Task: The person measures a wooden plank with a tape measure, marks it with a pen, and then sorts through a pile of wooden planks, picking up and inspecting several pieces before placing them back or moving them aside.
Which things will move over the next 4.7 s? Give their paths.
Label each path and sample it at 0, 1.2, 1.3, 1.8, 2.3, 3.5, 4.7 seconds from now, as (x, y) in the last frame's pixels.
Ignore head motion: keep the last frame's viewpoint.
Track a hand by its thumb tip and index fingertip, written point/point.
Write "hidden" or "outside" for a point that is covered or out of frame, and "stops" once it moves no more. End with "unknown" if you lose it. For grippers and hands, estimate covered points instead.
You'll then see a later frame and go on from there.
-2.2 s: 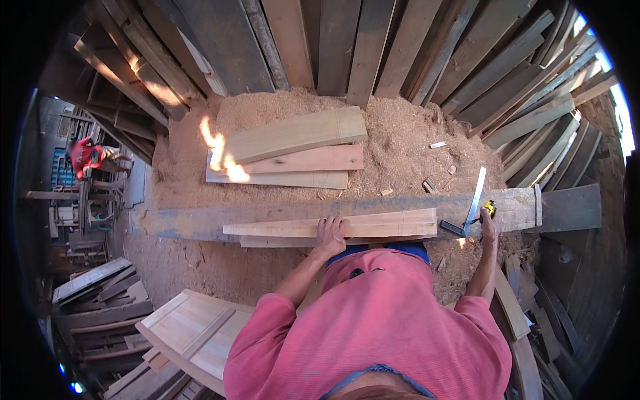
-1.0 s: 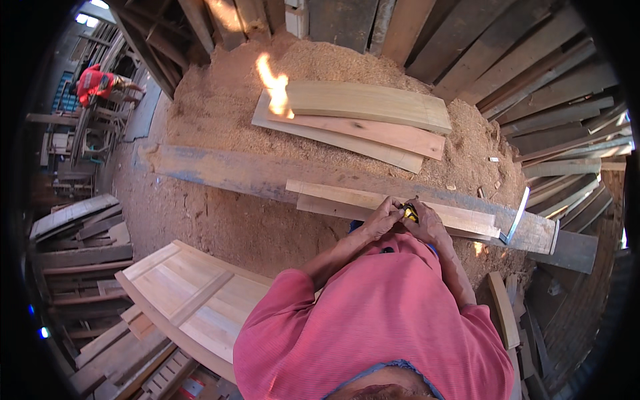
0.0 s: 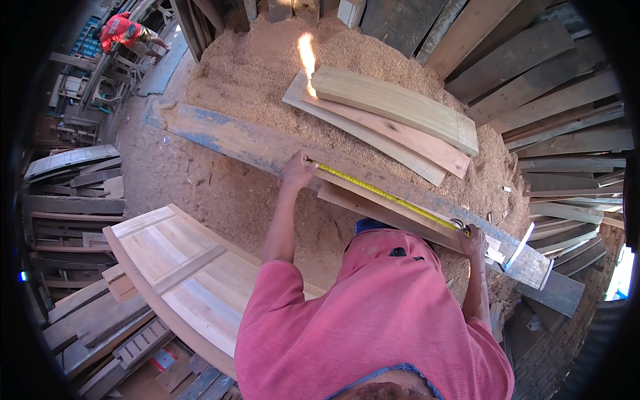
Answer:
yellow and black tape measure: (466, 232) (460, 231) (459, 231) (459, 231) (459, 233) (490, 263) (508, 273)
left hand: (314, 164)/(307, 156) (320, 169)/(319, 165) (320, 169)/(319, 166) (319, 169)/(318, 166) (309, 168)/(306, 163) (281, 162)/(281, 160) (402, 231)/(411, 210)
right hand: (459, 233)/(467, 230) (453, 232)/(463, 231) (453, 232)/(463, 232) (452, 233)/(462, 232) (450, 233)/(463, 233) (484, 260)/(495, 257) (507, 265)/(506, 270)

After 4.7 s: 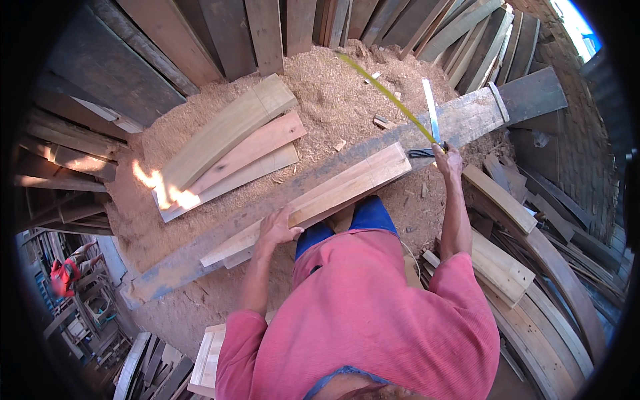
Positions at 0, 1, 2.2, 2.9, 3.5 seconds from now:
yellow and black tape measure: (443, 149) (456, 131) stops
black pen: hidden (436, 173) (389, 246) (416, 277) (407, 284)
left hand: (297, 230)/(289, 206) (315, 213)/(313, 199) (317, 196)/(315, 168) (507, 377)/(499, 375) (562, 320)/(555, 324)
right hand: (433, 145)/(442, 145) (433, 172)/(435, 175) (384, 246)/(383, 247) (414, 275)/(410, 277) (408, 280)/(401, 282)

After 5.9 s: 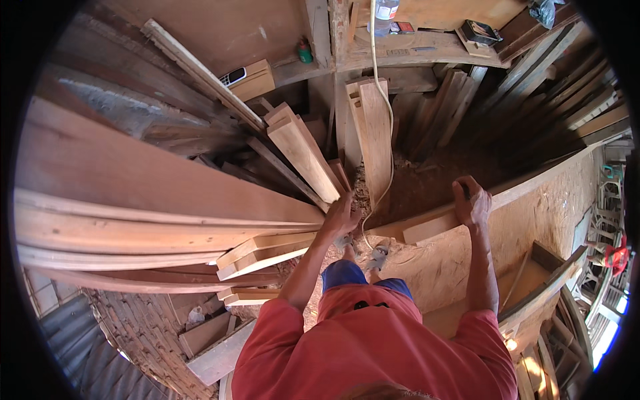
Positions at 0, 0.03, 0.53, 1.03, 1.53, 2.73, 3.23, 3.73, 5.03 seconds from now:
black pen: (465, 190) (465, 190) (469, 190) (470, 188) (471, 185) (465, 172) (464, 163) (465, 163) hidden
large framed wooden panel: (490, 215) (489, 214) (480, 193) (467, 196) (462, 190) (465, 190) (456, 198) stops
wooden plank with notched end: (376, 135) (376, 135) (376, 135) (378, 135) (392, 185) (425, 195) (430, 194) (435, 195) (433, 186)
thin light wooden plank: hidden hidden hidden hidden (366, 125) (371, 134) (394, 147) (388, 175) (415, 177)
left hand: (361, 214)/(353, 195) (360, 205)/(351, 184) (366, 99)/(351, 73) (371, 109)/(366, 92) (394, 189)/(397, 160) (378, 127)/(368, 101) (405, 166)/(402, 155) (425, 213)/(422, 175) (420, 203)/(419, 180)
right hand: (457, 183)/(459, 183) (457, 183)/(460, 183) (462, 182)/(463, 181) (462, 181)/(464, 180) (461, 183)/(465, 178) (441, 200)/(462, 178) (441, 199)/(462, 175) (443, 198)/(463, 174) (428, 153)/(431, 159)

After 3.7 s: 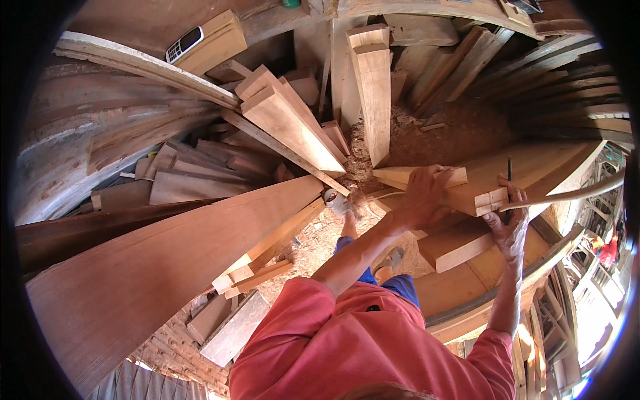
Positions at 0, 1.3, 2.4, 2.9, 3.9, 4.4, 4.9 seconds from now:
black pen: (509, 172) hidden (459, 166) (462, 162) hidden hidden hidden
thin light wooden plank: (415, 178) (449, 183) (455, 172) (449, 175) (444, 176) (440, 177) (438, 176)
short thick wooden plank: (376, 100) (376, 100) (377, 103) (403, 151) (422, 154) stops
pale wooden plank with a knot: (288, 127) (288, 127) (288, 127) (288, 127) (288, 127) (293, 130) (312, 136)
left hand: (449, 213)/(450, 170) (444, 200)/(445, 172) (373, 73)/(360, 51) (410, 162)/(394, 140) (446, 177)/(420, 140) (303, 112)/(250, 126) (328, 132)/(290, 126)
right hand: (480, 216)/(502, 181) (464, 148)/(462, 150) (452, 182)/(448, 166) (454, 178)/(448, 163) (460, 159)/(452, 135) (462, 162)/(453, 138) (463, 164)/(452, 137)

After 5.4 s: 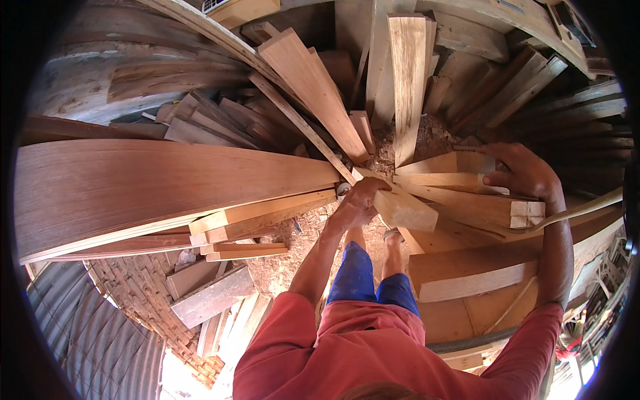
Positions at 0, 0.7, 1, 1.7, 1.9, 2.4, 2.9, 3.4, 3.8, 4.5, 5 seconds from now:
thin light wooden plank: (455, 182) (459, 182) (459, 181) (453, 180) (457, 181) (456, 180) (458, 181) (459, 180) (453, 178) (472, 189) (469, 183)
pale wooden plank with a knot: (398, 203) (382, 199) (293, 216) (296, 217) (301, 206) (316, 139) (316, 114) stops
pale wooden plank with dark streaks: (408, 82) (408, 82) (408, 82) (408, 82) (408, 82) (408, 82) (408, 82) (408, 80) (409, 83) (454, 153) (461, 146)
left hand: (382, 206)/(388, 188) (364, 195)/(367, 183) (259, 212)/(288, 199) (257, 206)/(293, 196) (280, 193)/(295, 183) (280, 144)/(284, 139) (315, 122)/(297, 119) (403, 38)/(381, 11) (401, 41)/(387, 25) (460, 171)/(436, 125) (460, 161)/(443, 118)

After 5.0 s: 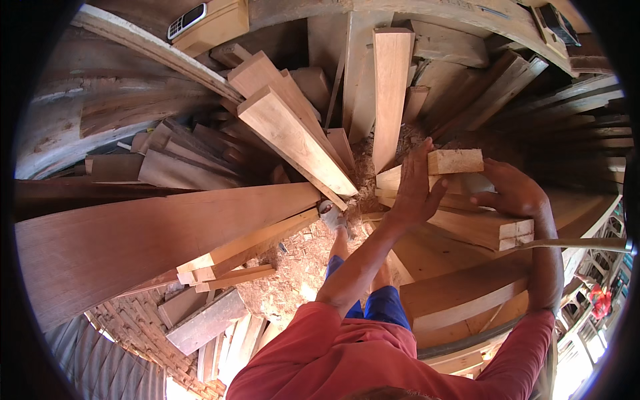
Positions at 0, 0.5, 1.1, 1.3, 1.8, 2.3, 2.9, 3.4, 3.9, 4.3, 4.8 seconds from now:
black pen: hidden hidden hidden hidden hidden hidden hidden hidden hidden (488, 179) (482, 125)
thin light wooden plank: (455, 202) (447, 201) (440, 199) (439, 199) (442, 200) (441, 198) (441, 199) (441, 199) (439, 196) (456, 201) (451, 194)
short thick wooden plank: (440, 183) (449, 183) (445, 182) (443, 183) (444, 183) (444, 181) (444, 182) (445, 183) (445, 182) (455, 182) (452, 178)
pale wooden plank with dark streaks: (445, 165) (427, 130) (393, 98) (393, 98) (393, 98) (393, 98) (393, 98) (396, 96) (405, 109) (446, 163) (453, 160)
left hand: (444, 181)/(426, 139) (420, 137)/(397, 104) (361, 147)/(344, 133) (319, 148)/(288, 143) (270, 110)/(246, 113) (284, 132)/(262, 123) (284, 143)/(256, 139) (391, 68)/(375, 30) (407, 85)/(392, 62) (454, 183)/(435, 141) (442, 120)/(421, 86)
right hand: (475, 200)/(473, 169) (474, 201)/(475, 167) (475, 200)/(475, 168) (475, 200)/(475, 168) (475, 199)/(478, 167) (481, 196)/(479, 167) (477, 198)/(477, 167) (473, 200)/(475, 169) (472, 200)/(474, 169) (469, 195)/(470, 159) (476, 184)/(481, 144)

